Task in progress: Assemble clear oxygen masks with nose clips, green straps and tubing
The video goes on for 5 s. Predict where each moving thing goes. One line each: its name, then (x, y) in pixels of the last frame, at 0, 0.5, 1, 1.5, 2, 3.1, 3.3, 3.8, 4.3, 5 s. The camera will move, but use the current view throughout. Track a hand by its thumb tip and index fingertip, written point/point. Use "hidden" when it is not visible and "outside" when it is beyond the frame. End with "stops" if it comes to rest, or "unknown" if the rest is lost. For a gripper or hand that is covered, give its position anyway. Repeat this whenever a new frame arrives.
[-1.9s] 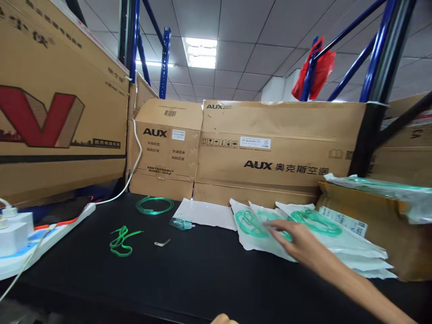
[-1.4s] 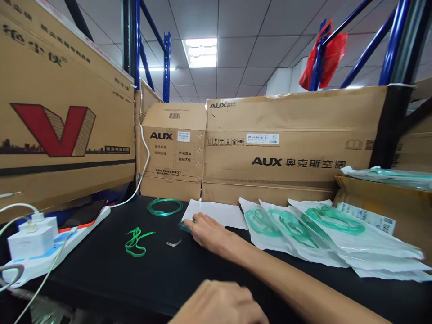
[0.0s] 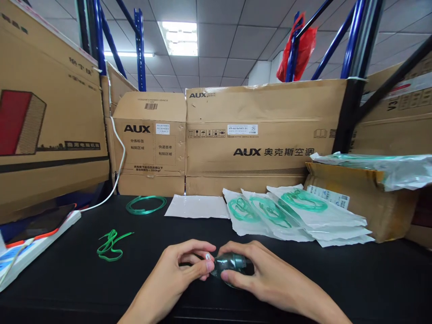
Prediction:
clear green oxygen mask: (228, 265) (225, 273) (224, 260) (218, 260) (215, 259) (238, 231) (236, 231) (234, 236) (231, 242) (233, 242)
metal nose clip: (209, 257) (210, 268) (210, 258) (207, 247) (218, 261) (237, 240) (236, 240) (235, 240) (237, 246) (237, 238)
left hand: (216, 261)/(217, 251) (217, 259)/(220, 252) (209, 244)/(207, 234) (205, 241)/(205, 258) (221, 269)/(220, 271) (237, 242)/(231, 246) (234, 237)/(234, 244) (229, 235)/(230, 245) (230, 245)/(229, 252) (239, 240)/(229, 240)
right hand: (224, 273)/(217, 258) (221, 282)/(213, 268) (219, 272)/(205, 242) (209, 254)/(204, 238) (221, 261)/(228, 264) (242, 231)/(247, 247) (241, 231)/(244, 243) (239, 236)/(248, 232) (234, 239)/(232, 230) (238, 236)/(233, 220)

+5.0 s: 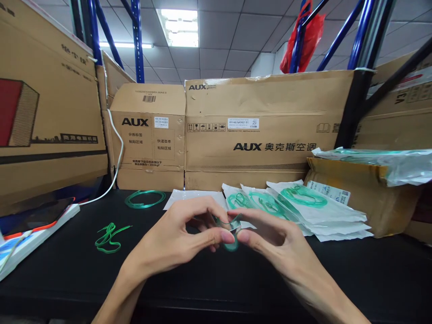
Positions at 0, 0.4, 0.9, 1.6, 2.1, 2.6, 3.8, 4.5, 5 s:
clear green oxygen mask: (231, 235) (232, 237) (234, 239) (233, 243) (232, 244) (230, 244) stops
metal nose clip: (234, 231) (233, 229) (233, 230) (233, 236) (233, 236) (231, 237) (230, 238) (230, 241) (231, 243)
left hand: (237, 234)/(226, 233) (228, 225)/(225, 227) (231, 237)/(227, 233) (229, 242)/(226, 239) (229, 239)/(226, 238) (227, 241)/(222, 241) (225, 242)/(223, 241) (227, 243)/(224, 243) (225, 247)/(226, 247)
right hand: (236, 230)/(231, 213) (232, 228)/(232, 223) (233, 228)/(235, 228) (231, 233)/(238, 241) (230, 232)/(239, 244) (229, 231)/(238, 244) (229, 234)/(236, 249) (232, 239)/(237, 252) (231, 241)/(236, 253)

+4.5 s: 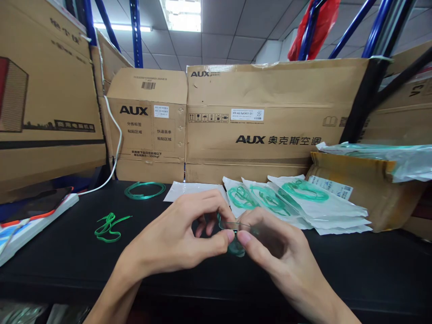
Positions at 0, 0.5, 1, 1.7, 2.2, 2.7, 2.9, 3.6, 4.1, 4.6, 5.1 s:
clear green oxygen mask: (236, 238) (235, 239) (247, 240) (249, 251) (247, 246) (252, 258) (251, 256) (247, 257) (249, 251) (252, 258) (249, 257)
metal nose clip: (236, 232) (236, 235) (249, 239) hidden hidden hidden hidden hidden hidden hidden hidden
left hand: (232, 235)/(229, 234) (230, 238)/(231, 238) (239, 237)/(244, 232) (241, 252)/(249, 245) (234, 241)/(241, 251) (237, 243)/(245, 261) (236, 245)/(244, 258) (243, 249)/(240, 258) (234, 237)/(247, 256) (243, 250)/(242, 245) (242, 241)/(249, 240)
right hand: (238, 230)/(243, 244) (237, 232)/(241, 244) (256, 229)/(255, 243) (245, 256)/(255, 269) (244, 255)/(249, 265) (258, 253)/(249, 274) (259, 251)/(251, 270) (263, 254)/(247, 277) (245, 246)/(249, 267) (255, 250)/(251, 276) (247, 268)/(254, 280)

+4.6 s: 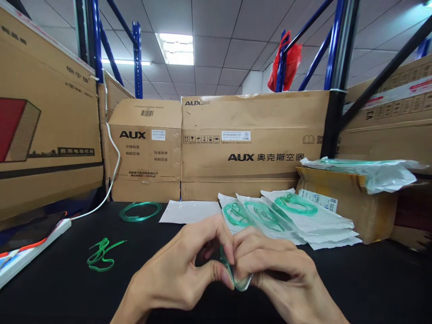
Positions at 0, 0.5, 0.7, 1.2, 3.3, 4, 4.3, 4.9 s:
clear green oxygen mask: (236, 275) (233, 275) (237, 274) (231, 261) (235, 273) (235, 274) (233, 263) (234, 263)
left hand: (231, 269)/(229, 263) (227, 259)/(234, 259) (226, 254)/(231, 268) (220, 250)/(234, 264) (225, 290)/(236, 288) (239, 307)/(228, 276) (239, 289)/(235, 277) (236, 277)/(236, 272)
right hand: (237, 267)/(233, 292) (233, 286)/(236, 296) (239, 282)/(232, 286) (245, 276)/(233, 284) unknown

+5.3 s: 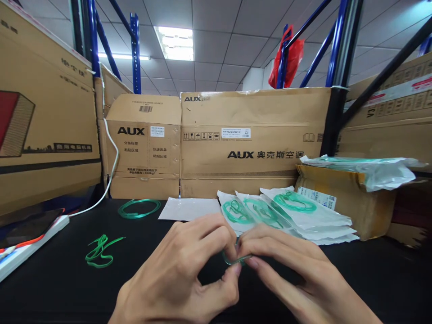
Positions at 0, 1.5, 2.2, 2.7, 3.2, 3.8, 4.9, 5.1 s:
clear green oxygen mask: (237, 255) (245, 277) (224, 236) hidden hidden (257, 260) (246, 232) (242, 224)
metal nose clip: hidden hidden (224, 221) hidden hidden hidden (234, 222) (237, 211)
green elastic strap: (100, 251) (100, 251) (100, 251) (100, 251) (159, 248) (190, 265) (200, 260) (201, 260)
left hand: (225, 263)/(230, 267) (243, 274)/(241, 287) (229, 224)/(220, 227) (168, 238)/(164, 245) (159, 248)/(163, 243) (192, 261)/(196, 255) (216, 223)/(218, 233) (220, 224)/(224, 232)
right hand: (251, 255)/(238, 263) (239, 279)/(248, 296) (230, 227)/(228, 213) unknown

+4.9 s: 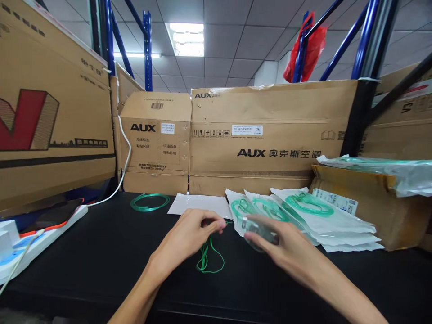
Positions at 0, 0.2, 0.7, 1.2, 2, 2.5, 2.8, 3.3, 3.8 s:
clear green oxygen mask: (257, 232) (252, 224) (244, 223) (244, 222) (241, 222) (239, 220) (239, 220) (241, 224) (244, 223)
metal nose clip: (244, 221) (247, 210) (242, 209) (242, 208) (238, 208) (233, 204) (232, 205) (233, 208) (237, 208)
green elastic strap: (210, 257) (211, 257) (212, 258) (213, 258) (213, 262) (216, 264) (220, 260) (220, 268) (222, 263)
left hand: (225, 222)/(228, 232) (230, 223)/(233, 231) (232, 224)/(235, 231) (232, 224)/(235, 230) (237, 224)/(240, 237) (240, 221)/(242, 235) (238, 217)/(230, 242) (244, 227)/(245, 238) (243, 226)/(246, 235)
right hand: (246, 234)/(242, 219) (244, 216)/(241, 202) (243, 217)/(238, 204) (241, 218)/(237, 204) (241, 220)/(233, 200) (243, 223)/(238, 221) (244, 223)/(240, 226) (245, 223)/(241, 229) (259, 213)/(260, 221)

